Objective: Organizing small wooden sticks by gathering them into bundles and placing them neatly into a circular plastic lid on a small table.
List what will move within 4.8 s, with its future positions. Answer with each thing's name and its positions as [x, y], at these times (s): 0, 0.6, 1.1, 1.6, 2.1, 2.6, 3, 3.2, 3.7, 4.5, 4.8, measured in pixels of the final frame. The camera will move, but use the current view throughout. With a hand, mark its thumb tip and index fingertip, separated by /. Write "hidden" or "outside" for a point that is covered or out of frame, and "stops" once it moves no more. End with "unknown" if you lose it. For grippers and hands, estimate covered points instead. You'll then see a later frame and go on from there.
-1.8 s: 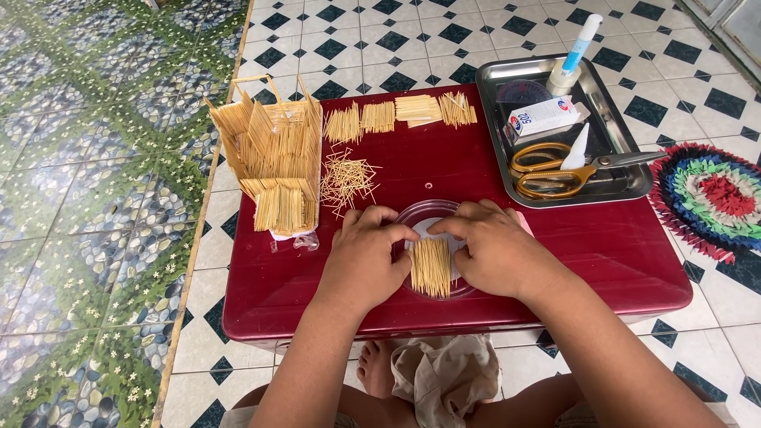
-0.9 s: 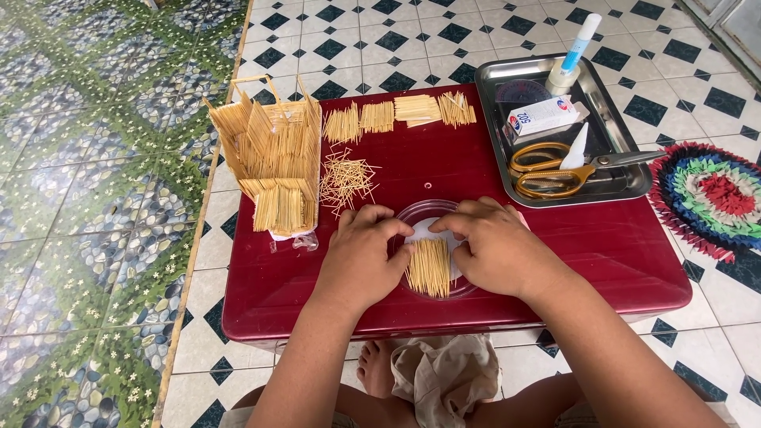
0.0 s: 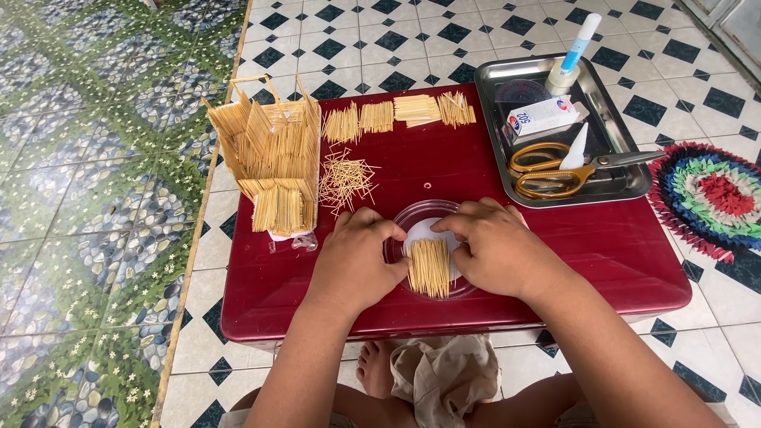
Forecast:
left hand: [406, 260]/[400, 241] [401, 267]/[409, 242] [392, 262]/[400, 243] [392, 261]/[399, 250] [393, 259]/[397, 256] [397, 257]/[402, 255] [398, 258]/[402, 255] [399, 254]/[404, 250] [402, 257]/[406, 237] [403, 265]/[414, 245] [404, 266]/[417, 241]
right hand: [464, 249]/[438, 234] [468, 249]/[445, 237] [462, 253]/[437, 240] [459, 256]/[431, 237] [463, 253]/[432, 232] [461, 254]/[432, 233] [459, 256]/[431, 240] [463, 253]/[433, 239] [459, 256]/[434, 251] [462, 254]/[438, 245] [463, 254]/[436, 240]

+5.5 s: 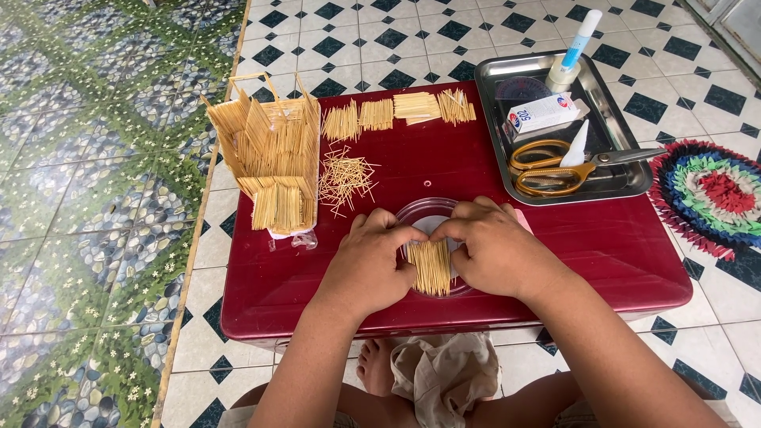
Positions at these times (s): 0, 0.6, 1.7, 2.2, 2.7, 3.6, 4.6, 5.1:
left hand: [406, 271]/[422, 245] [399, 266]/[412, 247] [403, 273]/[420, 239] [395, 267]/[408, 245] [391, 262]/[400, 241] [389, 264]/[402, 251] [406, 269]/[406, 259] [404, 268]/[406, 259]
right hand: [461, 253]/[436, 242] [466, 249]/[445, 244] [464, 250]/[439, 243] [459, 256]/[433, 243] [467, 249]/[442, 240] [475, 255]/[463, 254] [459, 274]/[453, 261] [461, 274]/[454, 260]

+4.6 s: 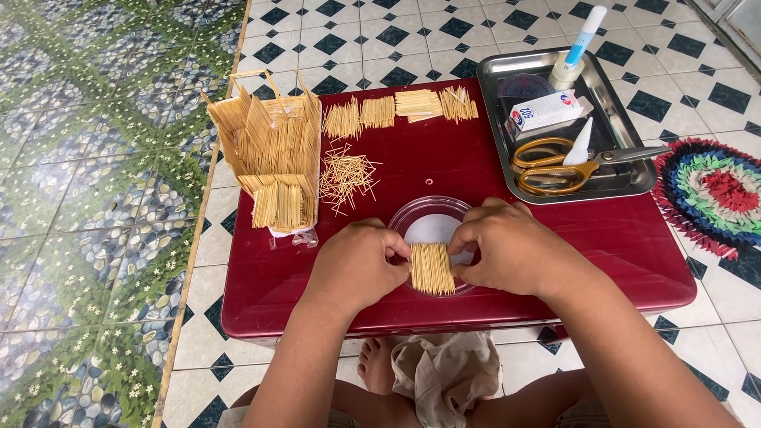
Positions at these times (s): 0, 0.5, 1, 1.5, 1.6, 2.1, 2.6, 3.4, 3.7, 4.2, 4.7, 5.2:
flat bundle of toothpicks: [432, 267] [432, 268] [431, 267] [431, 267] [431, 267] [431, 267] [431, 267] [431, 271] [445, 280] [559, 283] [600, 277] [586, 266]
round clear plastic lid: [438, 245] [438, 245] [438, 245] [438, 245] [438, 245] [438, 245] [438, 245] [440, 249] [457, 258] [576, 263] [622, 264] [612, 259]
left hand: [407, 268]/[408, 258] [405, 267]/[408, 258] [385, 215]/[389, 200] [356, 190]/[357, 153] [386, 194]/[389, 183] [362, 180]/[376, 197] [350, 177]/[368, 190] [347, 175]/[363, 190] [343, 180]/[362, 190] [350, 181]/[369, 194] stops
right hand: [461, 272]/[454, 259] [462, 273]/[456, 259] [483, 216]/[475, 205] [506, 168]/[489, 163] [486, 177]/[484, 191] [482, 201]/[476, 194] [479, 298]/[469, 283] [481, 297]/[487, 301] [495, 304]/[510, 319] [610, 330]/[608, 334] [641, 331]/[634, 326] [642, 324]/[632, 304]

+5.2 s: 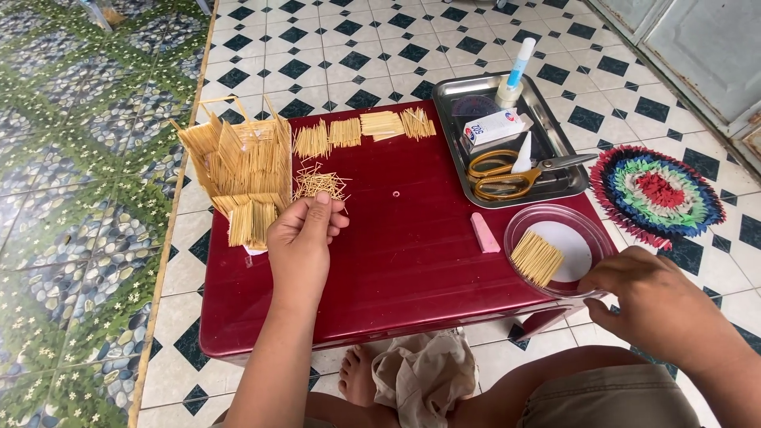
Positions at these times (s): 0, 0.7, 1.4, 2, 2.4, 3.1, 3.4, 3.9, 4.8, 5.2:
flat bundle of toothpicks: [536, 258] [522, 233] [520, 232] [534, 222] stops
small pink tool: [485, 233] [485, 233] [485, 233] [485, 233] [462, 227] [424, 218] [424, 233] [452, 216] stops
left hand: [324, 195]/[342, 208] [326, 195]/[344, 207] [327, 195]/[345, 205] [335, 197]/[352, 205] [342, 196]/[357, 207] [403, 229]/[395, 223] [416, 231]/[412, 227] [296, 244]/[258, 270] [243, 264]/[231, 278] [244, 264]/[233, 282]
right hand: [588, 306]/[579, 290] [522, 284]/[524, 276] [531, 287]/[537, 273] [503, 247]/[503, 247] [478, 221]/[496, 219] [433, 235]/[429, 232] [431, 231]/[421, 236] [452, 210]/[447, 223] stops

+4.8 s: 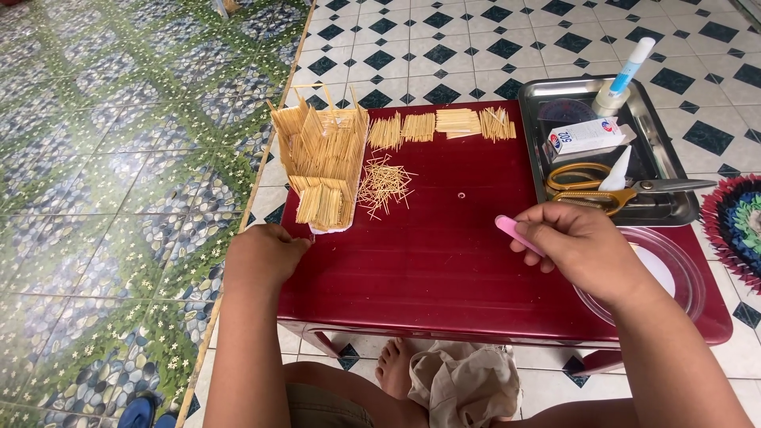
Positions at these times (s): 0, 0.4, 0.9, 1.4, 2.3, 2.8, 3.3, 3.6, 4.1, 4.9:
small pink tool: [518, 233] [517, 233] [515, 238] [513, 237] [510, 238] [510, 235] [512, 262] [494, 283] [495, 280] hidden
scrap of clear tape: hidden hidden hidden hidden hidden hidden [467, 242] [470, 248] [474, 259] hidden
left hand: [307, 242]/[295, 252] [308, 242]/[297, 256] [308, 239]/[300, 239] [297, 237]/[294, 237] [345, 244]/[326, 245] [356, 247]/[346, 259] [468, 248]/[481, 257] [456, 246]/[472, 261] [462, 249]/[474, 260] [456, 244]/[464, 251]
right hand: [514, 225]/[508, 237] [516, 225]/[508, 234] [519, 232]/[508, 237] [517, 232]/[508, 236] [515, 233]/[504, 237] [516, 233]/[503, 235] [477, 268]/[464, 240] [463, 261]/[457, 243] [472, 247]/[467, 250] [465, 251]/[459, 251]

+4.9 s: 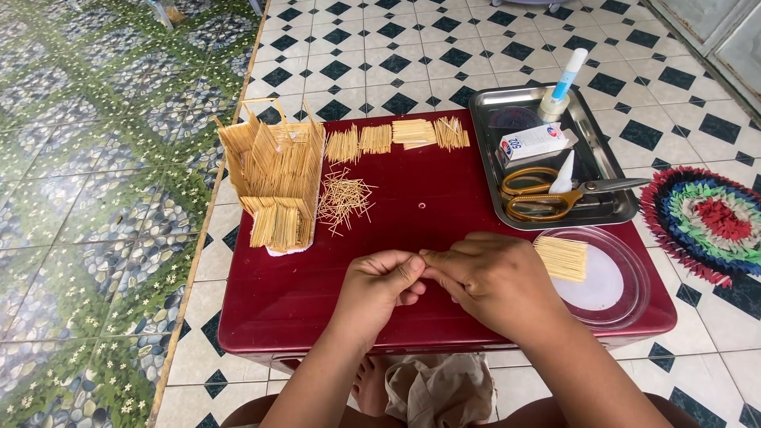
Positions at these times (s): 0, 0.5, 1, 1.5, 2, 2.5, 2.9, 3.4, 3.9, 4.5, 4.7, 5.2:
small pink tool: hidden hidden [447, 302] [455, 303] [544, 225] [605, 171] [625, 158] [471, 281] [463, 304] [455, 306] [456, 304] [464, 288]
left hand: [421, 258]/[429, 264] [412, 256]/[426, 261] [417, 262]/[423, 261] [423, 261]/[435, 268] [400, 243]/[421, 240] [395, 235]/[420, 241] [397, 237]/[420, 241] [428, 254]/[420, 225] [418, 247]/[422, 242] [413, 251]/[411, 250] [407, 251]/[408, 254] [413, 247]/[418, 253]
right hand: [429, 267]/[423, 267] [433, 268]/[414, 258] [421, 272]/[412, 252] [426, 276]/[415, 255] [540, 180]/[536, 169] [582, 154]/[595, 161] [627, 125]/[616, 133] [447, 244]/[428, 238] [443, 266]/[420, 244] [444, 264]/[418, 241] [442, 263]/[417, 244] [436, 247]/[425, 245]

